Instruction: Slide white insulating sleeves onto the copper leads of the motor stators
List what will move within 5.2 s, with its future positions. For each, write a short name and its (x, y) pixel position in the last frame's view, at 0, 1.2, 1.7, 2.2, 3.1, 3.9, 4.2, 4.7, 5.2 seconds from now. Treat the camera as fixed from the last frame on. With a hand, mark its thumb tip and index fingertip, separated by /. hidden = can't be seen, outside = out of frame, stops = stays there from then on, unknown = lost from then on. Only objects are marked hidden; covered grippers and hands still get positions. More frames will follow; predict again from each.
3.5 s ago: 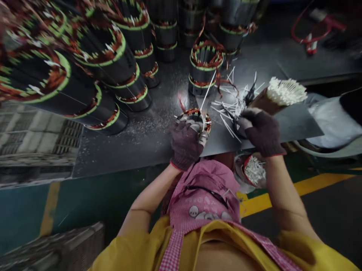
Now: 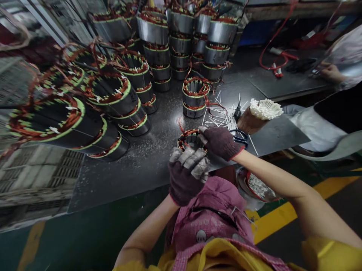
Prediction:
motor stator with copper windings: (192, 145) (169, 113) stops
motor stator with copper windings: (195, 92) hidden hidden (199, 147) (203, 145) stops

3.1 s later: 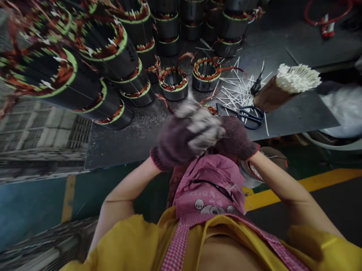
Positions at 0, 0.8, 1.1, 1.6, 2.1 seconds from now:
left hand: (201, 132)/(198, 119) (210, 135)/(210, 114) (207, 133)/(204, 116) (191, 137)/(185, 127) (209, 130)/(211, 125)
right hand: (202, 139)/(205, 131) (208, 132)/(209, 133) (205, 131)/(202, 125) (207, 131)/(205, 130) (216, 138)/(214, 140)

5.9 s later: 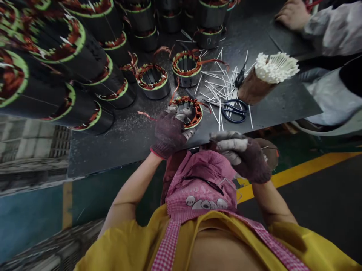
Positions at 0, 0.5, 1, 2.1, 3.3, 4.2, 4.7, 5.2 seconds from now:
white insulating sleeve: (219, 123) (204, 140) (198, 128) (201, 125) (223, 99) stops
left hand: (193, 130)/(188, 113) (196, 129)/(191, 116) (194, 123)/(192, 117) (197, 127)/(196, 126) (204, 130)/(200, 120) (198, 134)/(194, 130) (198, 134)/(191, 131) (199, 133)/(194, 128)
right hand: (220, 153)/(213, 152) (218, 167)/(212, 167) (201, 132)/(198, 131) (197, 129)/(199, 130) (208, 129)/(199, 117) (252, 105)/(252, 101) (276, 83)/(275, 83) (261, 109)/(257, 101)

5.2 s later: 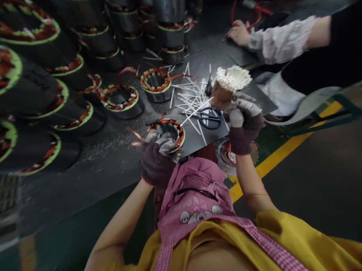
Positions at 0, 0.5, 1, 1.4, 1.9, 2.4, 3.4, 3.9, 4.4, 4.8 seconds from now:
white insulating sleeve: (231, 104) (188, 149) (183, 154) (175, 148) (172, 147) (175, 144) (157, 125) (153, 127) stops
white insulating sleeve: hidden hidden hidden hidden hidden hidden hidden hidden (226, 102) (182, 155)
left hand: (180, 147)/(173, 144) (174, 146)/(167, 144) (175, 145)/(167, 145) (174, 146)/(167, 140) (171, 141)/(172, 141) (171, 143)/(171, 143) (164, 141)/(161, 127) (172, 150)/(172, 142) (174, 149)/(170, 139) (172, 149)/(171, 136)
right hand: (229, 117)/(224, 110) (202, 167)/(198, 166) (199, 181)/(198, 179) (177, 155)/(178, 155) (177, 150)/(176, 152) (172, 147)/(175, 145) (180, 136)/(180, 136) (237, 94)/(234, 91) (194, 140)/(193, 127) (202, 180)/(199, 179)

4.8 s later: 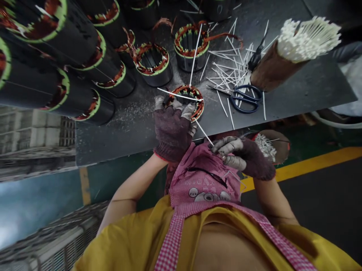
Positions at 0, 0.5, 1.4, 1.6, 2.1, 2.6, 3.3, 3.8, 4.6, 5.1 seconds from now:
white insulating sleeve: (204, 132) (197, 127) (198, 123) (198, 122) (197, 113) (195, 117) (206, 92) (206, 92) hidden hidden
left hand: (194, 125)/(196, 110) (195, 121)/(192, 105) (193, 117)/(195, 116) (194, 118)/(195, 116) (195, 117)/(195, 115) (193, 119)/(193, 112) (192, 111)/(193, 103) (195, 118)/(194, 109) (190, 119)/(190, 113) (182, 119)/(180, 116)
right hand: (221, 163)/(218, 161) (199, 133)/(199, 133) (201, 127)/(200, 130) (197, 126)/(198, 129) (195, 120)/(197, 122) (197, 126)/(198, 130) (245, 105)/(249, 103) (247, 109)/(250, 98) (241, 105)/(244, 101) (250, 108)/(246, 106)

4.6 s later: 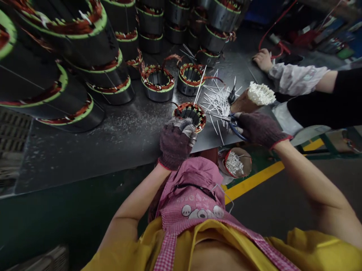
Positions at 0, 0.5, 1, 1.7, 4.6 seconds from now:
motor stator with copper windings: (189, 119) (189, 119) (190, 119) (187, 121) (155, 64)
left hand: (194, 133)/(194, 128) (188, 132)/(188, 130) (188, 132)/(189, 130) (175, 139)/(175, 136) (204, 88)/(200, 77)

